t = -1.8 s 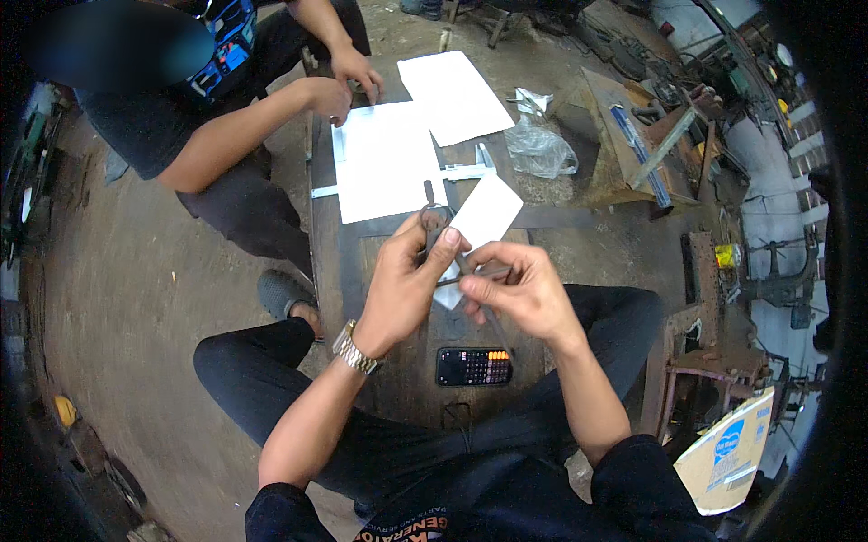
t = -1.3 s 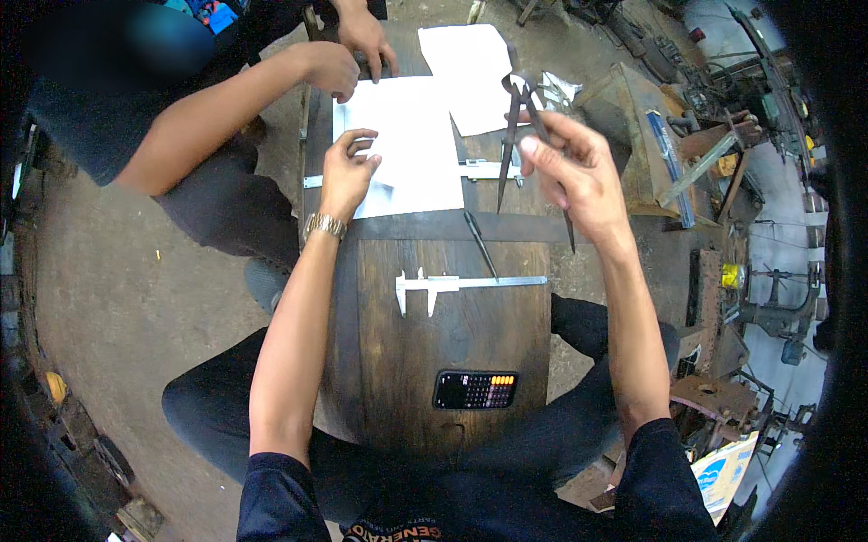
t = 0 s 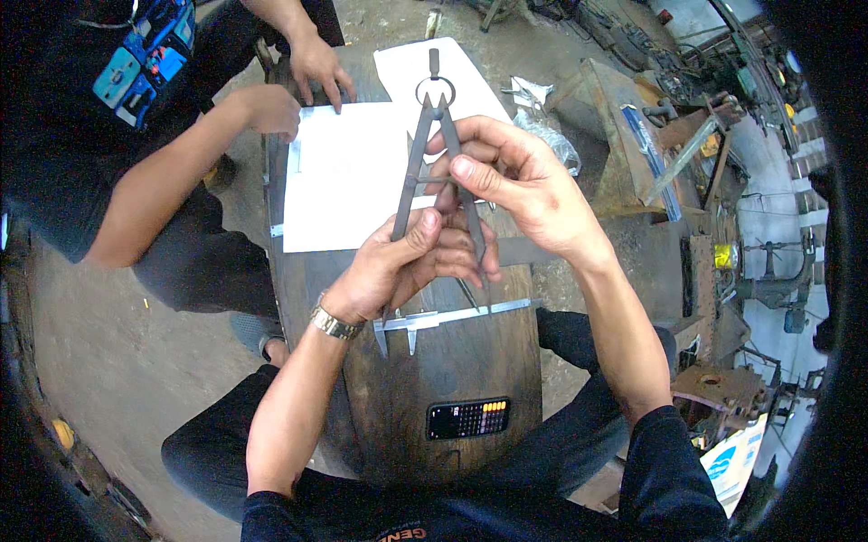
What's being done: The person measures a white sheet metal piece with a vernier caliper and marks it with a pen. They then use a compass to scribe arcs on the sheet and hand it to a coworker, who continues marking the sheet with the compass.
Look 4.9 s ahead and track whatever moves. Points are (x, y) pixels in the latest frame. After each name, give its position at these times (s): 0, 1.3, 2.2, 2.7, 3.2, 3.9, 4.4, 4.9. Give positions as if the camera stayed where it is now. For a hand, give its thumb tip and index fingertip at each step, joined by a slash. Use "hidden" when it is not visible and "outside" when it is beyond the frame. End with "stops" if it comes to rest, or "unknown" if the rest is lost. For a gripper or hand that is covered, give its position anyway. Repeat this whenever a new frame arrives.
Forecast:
dark steel spring compass (divider): (437, 183) (468, 229) (478, 246) (497, 263) (512, 276) (526, 289) stops
left hand: (429, 210)/(480, 222) (473, 256)/(496, 305) (487, 279)/(506, 331) (503, 296)/(519, 346) (513, 301)/(527, 350) (531, 316)/(534, 360) (534, 321)/(533, 363) (538, 325)/(547, 357)
right hand: (455, 170)/(441, 158) (515, 234)/(514, 238) (597, 287)/(551, 240) (651, 347)/(571, 265) (599, 329)/(576, 280) (565, 296)/(561, 279) (569, 298)/(566, 297) (561, 311)/(568, 282)

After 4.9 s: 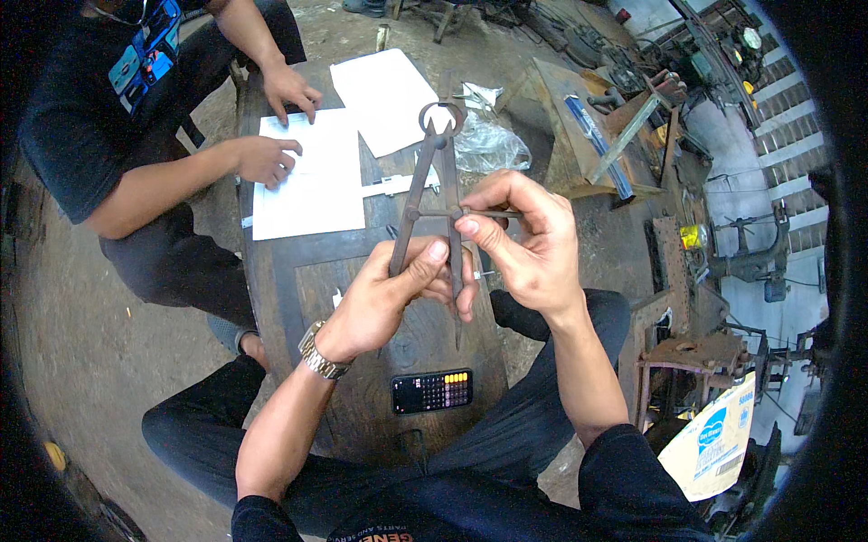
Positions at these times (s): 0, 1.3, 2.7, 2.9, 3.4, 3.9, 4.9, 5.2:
dark steel spring compass (divider): (433, 213) (444, 220) (444, 215) (440, 206) (428, 173) (440, 177) (400, 134) (402, 131)
small white rectangular metal plate: hidden hidden hidden hidden hidden hidden (302, 161) (282, 134)
left hand: (444, 239)/(467, 280) (449, 244)/(458, 291) (442, 240)/(455, 257) (430, 221)/(442, 258) (410, 184)/(399, 194) (414, 180)/(418, 182) (316, 159)/(297, 147) (273, 140)/(266, 136)
right hand: (462, 226)/(469, 206) (459, 218)/(468, 228) (469, 247)/(408, 221) (451, 272)/(418, 219) (416, 252)/(415, 192) (402, 228)/(395, 203) (369, 157)/(376, 150) (375, 155)/(381, 148)

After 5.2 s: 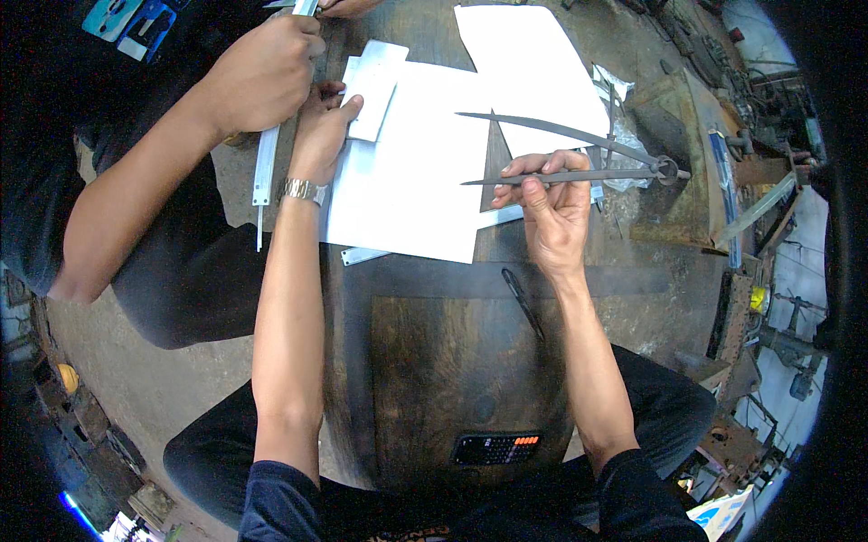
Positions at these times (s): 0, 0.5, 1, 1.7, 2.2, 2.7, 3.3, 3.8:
dark steel spring compass (divider): (583, 156) (556, 116) (549, 87) (536, 81) (491, 81) (495, 90) (473, 112) (490, 105)
small white rectangular metal plate: (376, 89) (388, 97) (386, 100) (365, 97) (378, 112) (388, 119) (417, 132) (415, 133)
left hand: (362, 97)/(351, 87) (383, 130)/(386, 103) (377, 133)/(374, 106) (376, 121)/(368, 110) (381, 126)/(371, 121) (389, 128)/(379, 118) (400, 145)/(400, 104) (413, 161)/(384, 95)
right hand: (534, 179)/(544, 169) (506, 139)/(515, 129) (487, 134)/(509, 106) (474, 119)/(482, 102) (435, 118)/(443, 102) (442, 127)/(449, 112) (455, 121)/(465, 105) (462, 121)/(470, 107)

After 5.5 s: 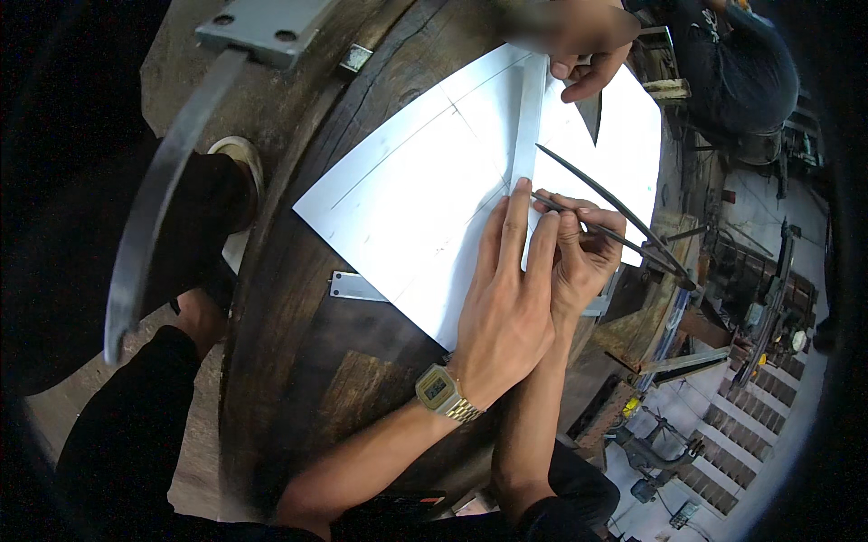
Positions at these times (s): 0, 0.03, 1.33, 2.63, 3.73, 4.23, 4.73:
dark steel spring compass (divider): (621, 226) (622, 226) (632, 225) (632, 225) (557, 132) (554, 110) (545, 110)
small white rectangular metal plate: (528, 129) (527, 128) (527, 136) (500, 146) (510, 185) hidden hidden
left hand: (533, 285)/(549, 215) (534, 285)/(550, 214) (571, 295)/(571, 209) (473, 261)/(488, 188) (412, 167)/(426, 124) (290, 416)/(286, 391) unknown
right hand: (560, 214)/(579, 212) (561, 213)/(580, 212) (569, 212)/(582, 213) (557, 205)/(574, 199) (538, 185)/(546, 169) (534, 175)/(540, 152) (518, 161)/(529, 127)

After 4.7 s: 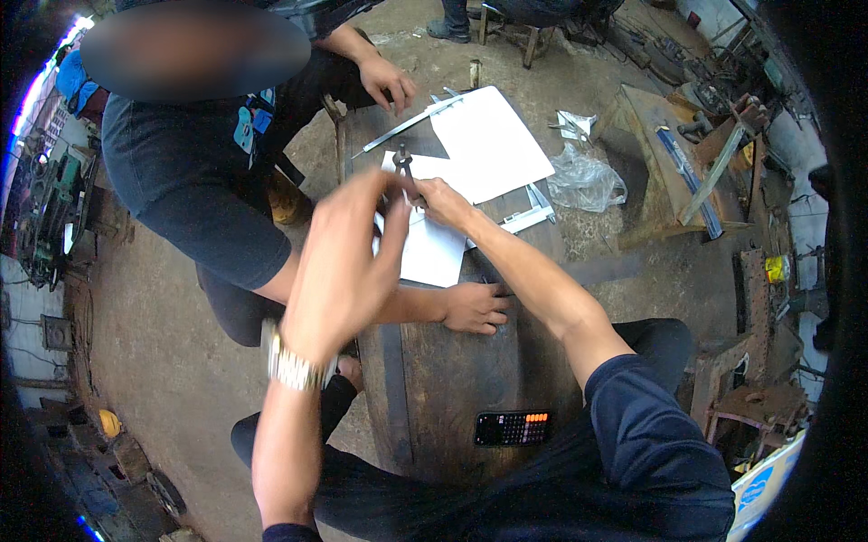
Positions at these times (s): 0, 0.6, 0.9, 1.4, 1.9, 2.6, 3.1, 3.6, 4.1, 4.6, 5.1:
dark steel spring compass (divider): (407, 176) (409, 187) (403, 199) (402, 196) (402, 195) (399, 194) (403, 194) (406, 193) (406, 193) (401, 193) (397, 191)
small white rectangular metal plate: hidden hidden (427, 200) (485, 184) hidden hidden hidden hidden hidden hidden hidden
left hand: (410, 219)/(401, 198) (400, 157)/(394, 151) (393, 157)/(390, 154) (391, 157)/(391, 153) (392, 152)/(390, 152) (387, 148)/(385, 149) (401, 154)/(399, 162) (407, 158)/(401, 165) (400, 157)/(397, 163) (397, 156)/(399, 162) (396, 152)/(396, 153)
right hand: (419, 200)/(408, 187) (414, 202)/(408, 189) (428, 198)/(416, 188) (508, 216)/(501, 201) (566, 322)/(559, 288) (572, 310)/(565, 283) stops

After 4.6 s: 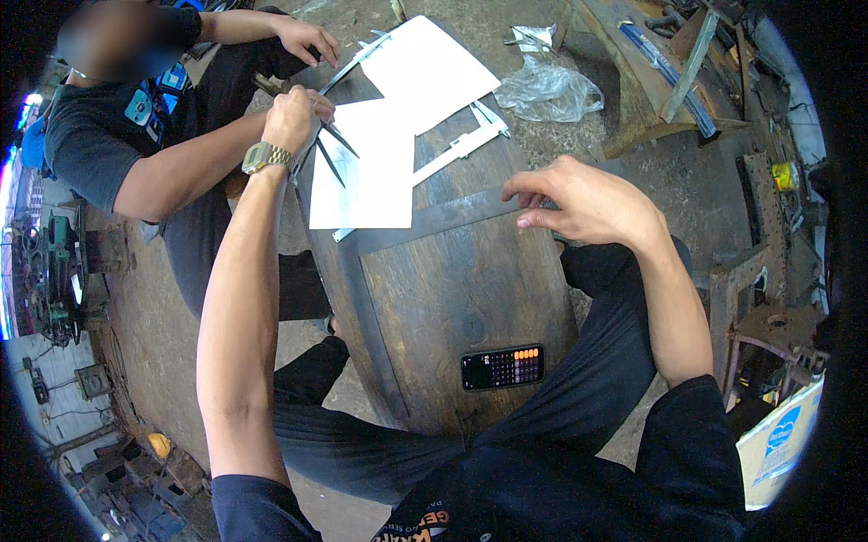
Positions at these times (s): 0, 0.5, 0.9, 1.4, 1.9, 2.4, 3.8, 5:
long silver vernier caliper: (430, 169) (430, 169) (430, 169) (431, 167) (438, 198) (444, 213) (470, 267) (465, 278)
left hand: (317, 108)/(321, 113) (319, 105)/(320, 106) (303, 99)/(301, 100) (309, 103)/(306, 105) stops
right hand: (521, 222)/(517, 198) (521, 222)/(516, 198) (525, 225)/(514, 197) (457, 196)/(449, 175) (459, 184)/(447, 180) (465, 193)/(455, 191) (476, 271)/(471, 267) (475, 278)/(460, 274)

